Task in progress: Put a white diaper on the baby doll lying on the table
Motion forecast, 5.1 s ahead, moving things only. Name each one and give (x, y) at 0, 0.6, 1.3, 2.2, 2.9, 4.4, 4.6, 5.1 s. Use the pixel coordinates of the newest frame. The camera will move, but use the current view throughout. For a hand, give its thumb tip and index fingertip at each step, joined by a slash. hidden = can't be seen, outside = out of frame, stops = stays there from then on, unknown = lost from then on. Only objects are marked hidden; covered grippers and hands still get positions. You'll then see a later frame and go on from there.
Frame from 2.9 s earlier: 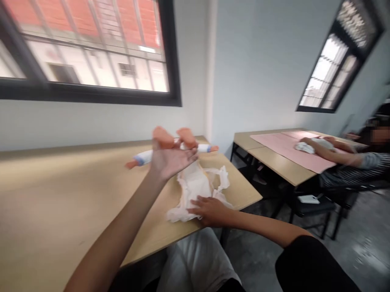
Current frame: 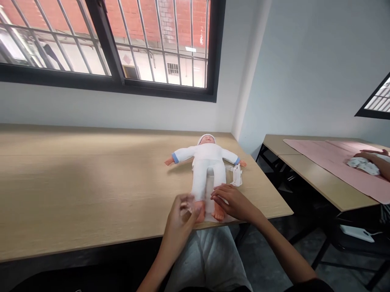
white diaper: (210, 190) (210, 190) (211, 194) (212, 158) (209, 164) stops
left hand: (201, 208)/(193, 200) (198, 192)/(193, 172) (193, 196)/(203, 182) (203, 156)/(202, 161) (183, 153)/(186, 154) (204, 155)/(196, 146) (219, 159)/(220, 155) (226, 164)/(224, 167)
right hand: (215, 199)/(214, 202) (235, 190)/(223, 191) (229, 197)/(221, 198) (222, 151)/(219, 152) (232, 155)/(232, 152) (229, 156)/(227, 155) (229, 176)/(227, 172) (228, 163)/(226, 164)

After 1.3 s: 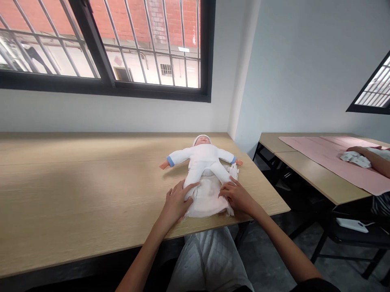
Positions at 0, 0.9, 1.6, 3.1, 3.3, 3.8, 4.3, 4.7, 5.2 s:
white diaper: (207, 195) (207, 159) (205, 165) (207, 164) (209, 165) (206, 164) stops
left hand: (190, 197)/(199, 184) (199, 157)/(198, 161) (179, 155)/(182, 155) (199, 156)/(192, 147) (215, 159)/(216, 155) (222, 164)/(221, 167) (227, 170)/(224, 170) (226, 170)/(225, 167) (225, 172)/(224, 164)
right hand: (227, 197)/(219, 198) (218, 151)/(215, 152) (229, 155)/(229, 152) (226, 155)/(224, 154) (226, 176)/(224, 172) (225, 163)/(223, 163) (224, 157)/(227, 160) (227, 159)/(227, 157) (230, 160)/(229, 156)

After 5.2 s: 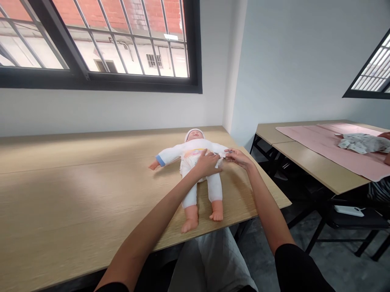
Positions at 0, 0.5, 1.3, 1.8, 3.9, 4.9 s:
right hand: (226, 156)/(225, 152) (227, 149)/(229, 146) (227, 150)/(229, 147) (227, 152)/(231, 152) (201, 142)/(201, 141) (232, 155)/(233, 154)

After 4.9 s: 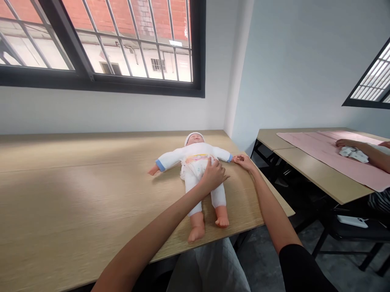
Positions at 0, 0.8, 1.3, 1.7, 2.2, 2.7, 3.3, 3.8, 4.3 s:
left hand: (229, 176)/(222, 170) (229, 176)/(221, 171) (229, 176)/(222, 171) (229, 176)/(222, 171) (229, 176)/(221, 171) (229, 171)/(225, 169) (198, 136)/(198, 141) (187, 141)/(188, 144) (182, 175)/(182, 174)

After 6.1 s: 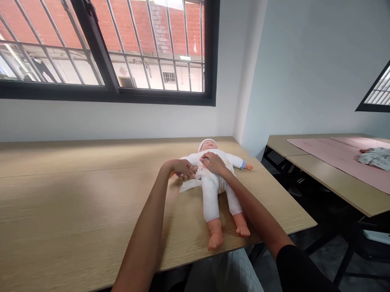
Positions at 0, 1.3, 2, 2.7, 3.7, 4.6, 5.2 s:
right hand: (202, 159)/(201, 161) (198, 161)/(198, 162) (197, 180)/(194, 177) (201, 172)/(200, 161) (218, 165)/(213, 163) (217, 163)/(215, 160) (222, 155)/(221, 153)

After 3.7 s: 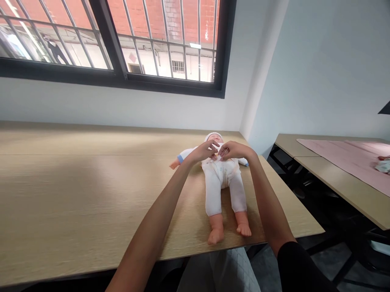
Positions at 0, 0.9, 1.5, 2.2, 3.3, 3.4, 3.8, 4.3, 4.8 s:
left hand: (217, 154)/(220, 150) (214, 160)/(216, 155) (216, 158)/(217, 159) (217, 155)/(215, 153) (215, 160)/(218, 156) (215, 161)/(218, 156) (214, 160)/(212, 156) (215, 162)/(211, 159) (217, 160)/(211, 159)
right hand: (223, 160)/(218, 157) (222, 158)/(221, 154) (229, 150)/(228, 148) (241, 159)/(240, 161) (238, 166)/(236, 166) (238, 165)/(236, 165) (238, 166)/(235, 165) (238, 167)/(235, 165) (240, 153)/(236, 154)

